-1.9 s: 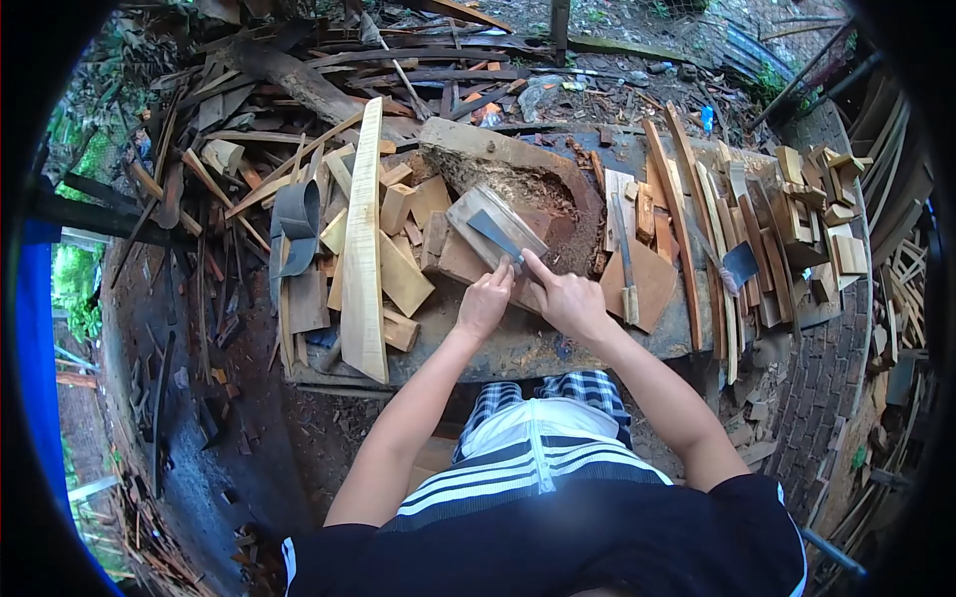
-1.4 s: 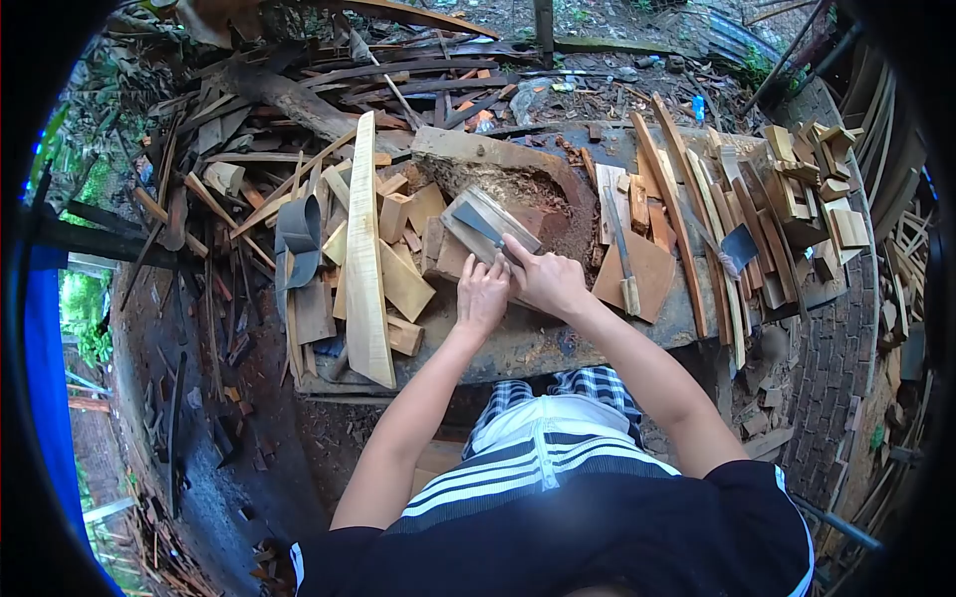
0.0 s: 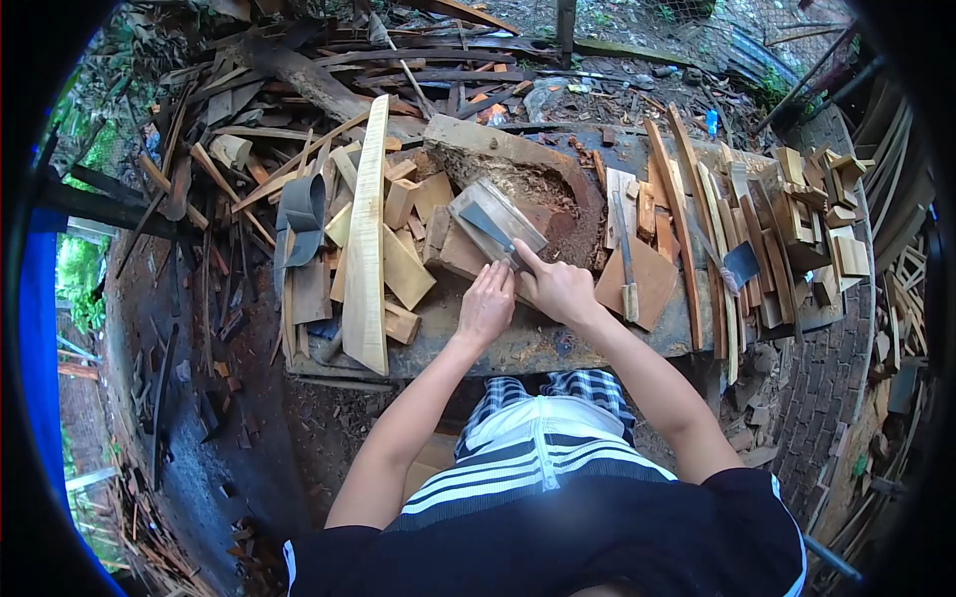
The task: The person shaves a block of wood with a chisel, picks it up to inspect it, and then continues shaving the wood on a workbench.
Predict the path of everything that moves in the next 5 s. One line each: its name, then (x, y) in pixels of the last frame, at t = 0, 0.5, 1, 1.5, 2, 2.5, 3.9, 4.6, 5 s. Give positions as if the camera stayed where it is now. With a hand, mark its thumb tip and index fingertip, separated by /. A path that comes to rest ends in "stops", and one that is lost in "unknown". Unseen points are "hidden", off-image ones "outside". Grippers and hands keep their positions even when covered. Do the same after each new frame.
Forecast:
wide-bladed metal chisel: (500, 240) (501, 245) (517, 260) (537, 294) (578, 318) (583, 277) (537, 235) stops
left hand: (510, 295)/(509, 268) (509, 302)/(505, 273) (508, 309)/(506, 278) (449, 240)/(454, 207) (458, 218)/(516, 198) (498, 249)/(458, 198) (497, 270)/(452, 207) (497, 269)/(451, 207) unknown
right hand: (526, 275)/(518, 239) (529, 284)/(522, 247) (546, 301)/(538, 264) (566, 338)/(558, 298) (603, 363)/(604, 324) (610, 330)/(615, 291) (567, 278)/(562, 240) stops

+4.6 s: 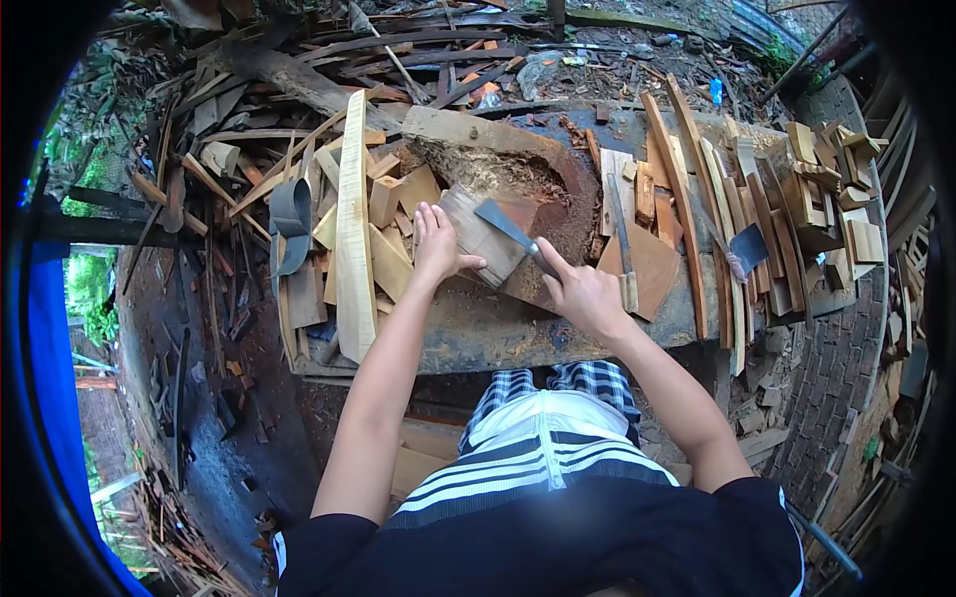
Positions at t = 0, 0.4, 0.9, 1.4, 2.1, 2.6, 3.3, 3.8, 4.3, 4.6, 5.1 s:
wide-bladed metal chisel: (517, 236) (517, 236) (515, 232) (502, 220) (500, 222) (520, 234) (510, 245) (500, 238) (509, 246) (512, 244) (508, 229)
right hand: (552, 281)/(547, 241) (550, 280)/(544, 239) (549, 274)/(543, 232) (533, 263)/(529, 226) (532, 260)/(524, 220) (554, 279)/(547, 238) (541, 292)/(535, 250) (529, 282)/(524, 237) (540, 291)/(535, 245) (538, 283)/(532, 240) (534, 272)/(531, 230)

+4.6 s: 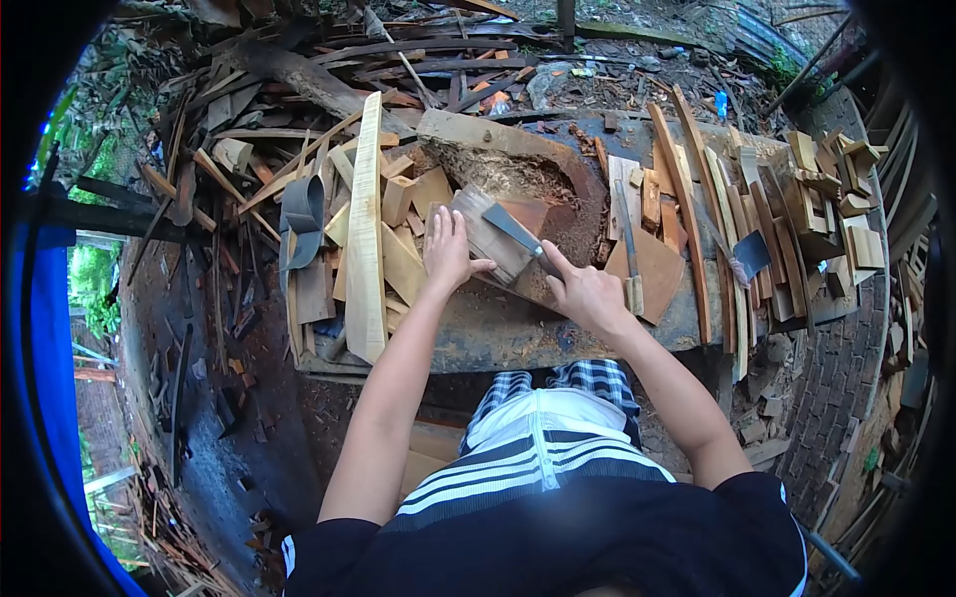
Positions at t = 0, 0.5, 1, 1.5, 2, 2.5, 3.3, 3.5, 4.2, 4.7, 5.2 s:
wide-bladed metal chisel: (524, 240) (520, 227) (502, 207) (538, 233) (509, 216) (520, 228) (512, 227) (499, 218) (513, 222) (526, 227) (540, 229)
left hand: (492, 269)/(452, 212) (494, 261)/(451, 208) (496, 260)/(451, 208) (515, 243)/(449, 197) (511, 267)/(456, 204) stops
right hand: (549, 278)/(543, 237) (545, 269)/(543, 228) (526, 240)/(520, 204) (563, 272)/(561, 237) (538, 257)/(532, 220) (550, 265)/(543, 227) (543, 266)/(533, 228) (529, 252)/(519, 216) (540, 261)/(538, 226) (553, 257)/(547, 232) (568, 256)/(560, 218)

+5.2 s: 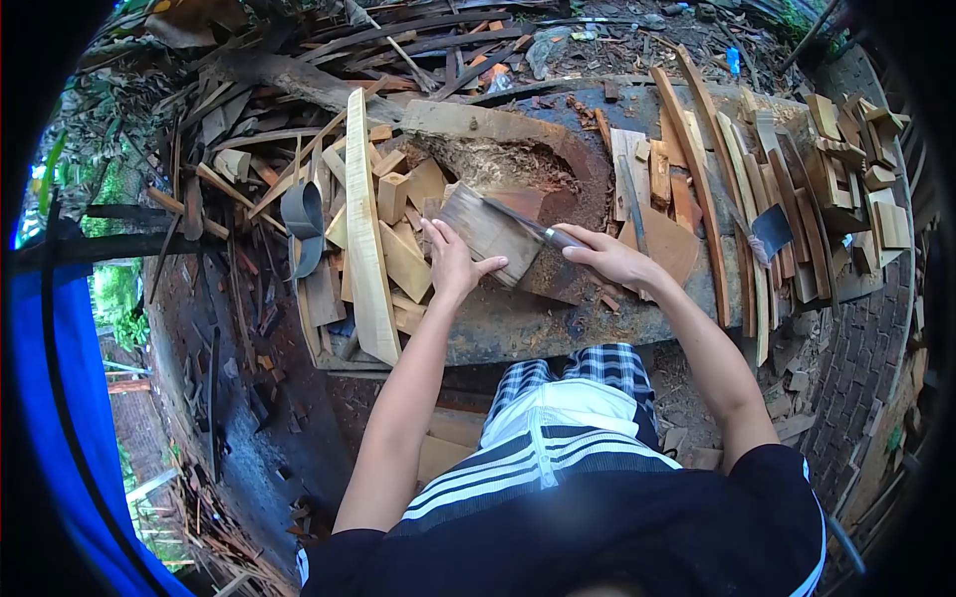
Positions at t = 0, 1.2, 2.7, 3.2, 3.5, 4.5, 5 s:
wide-bladed metal chisel: (530, 225) (503, 216) (509, 267) (485, 247) (499, 254) (488, 225) (500, 229)
right hand: (562, 252)/(551, 213) (533, 250)/(527, 214) (542, 308)/(532, 265) (519, 281)/(507, 242) (533, 295)/(522, 254) (515, 260)/(512, 218) (530, 266)/(524, 224)

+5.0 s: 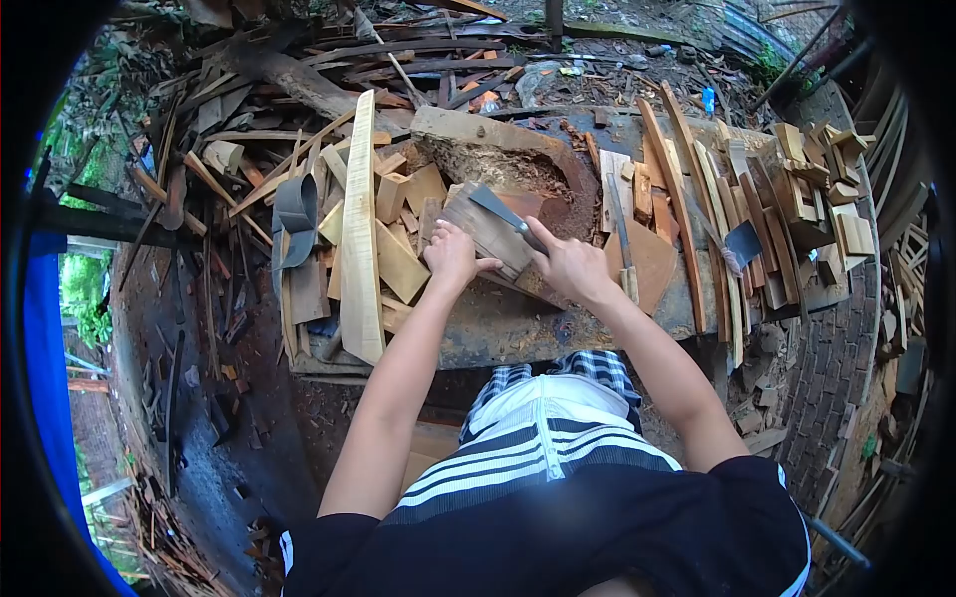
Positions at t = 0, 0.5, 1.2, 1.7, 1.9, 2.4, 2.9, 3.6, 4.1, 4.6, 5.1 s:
wide-bladed metal chisel: (511, 219) (538, 244) (543, 249) (529, 238) (556, 258) (548, 244) (532, 232) (536, 236) (536, 234) (554, 244) (551, 234)
left hand: (497, 268)/(435, 219) (500, 269)/(435, 222) (502, 262)/(435, 219) (502, 260)/(435, 220) (503, 257)/(434, 220) (505, 256)/(435, 218) (504, 265)/(435, 220) (505, 263)/(437, 218) (502, 265)/(434, 220) (502, 265)/(434, 221) (506, 242)/(435, 218)
right hand: (537, 255)/(532, 217) (567, 285)/(561, 247) (574, 295)/(569, 253) (553, 271)/(558, 240) (580, 293)/(582, 259) (576, 277)/(578, 244) (565, 269)/(566, 236) (566, 272)/(569, 239) (564, 268)/(567, 237) (580, 272)/(580, 242) (576, 265)/(577, 236)

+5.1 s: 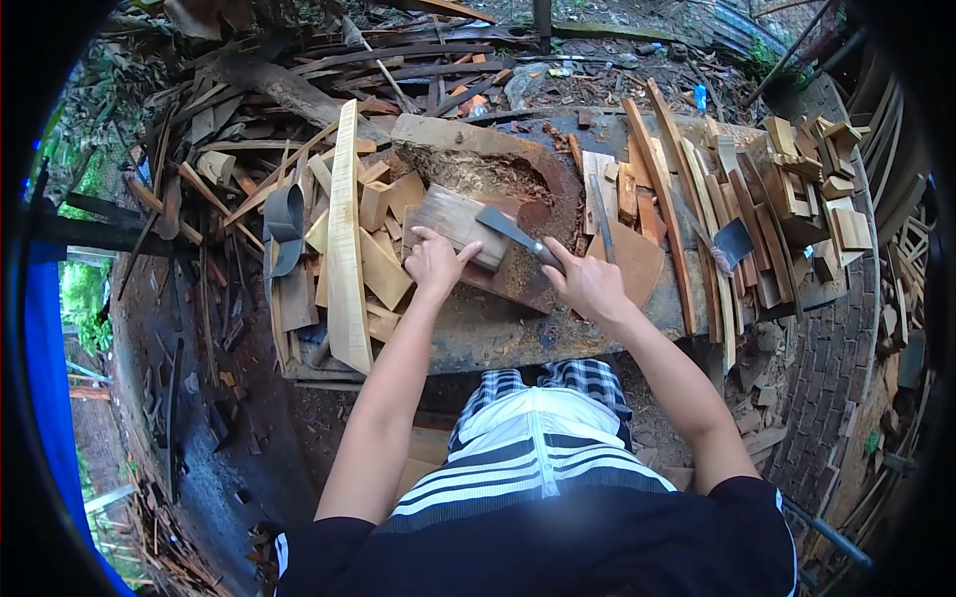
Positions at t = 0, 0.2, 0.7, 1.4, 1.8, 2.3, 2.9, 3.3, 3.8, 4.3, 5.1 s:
wide-bladed metal chisel: (524, 239) (528, 236) (510, 200) (516, 244) (503, 234) (492, 226) (504, 232) (513, 242) (510, 244) (518, 249) (509, 240)
left hand: (482, 248)/(413, 226) (480, 250)/(412, 228) (467, 236)/(399, 215) (474, 264)/(408, 210) stops
right hand: (550, 270)/(551, 240) (554, 268)/(556, 239) (527, 230)/(525, 216) (550, 284)/(545, 245) (534, 269)/(530, 231) (525, 262)/(520, 225) (536, 267)/(531, 230) (549, 280)/(543, 240) (541, 282)/(535, 243) (548, 287)/(541, 248) (542, 278)/(534, 239)

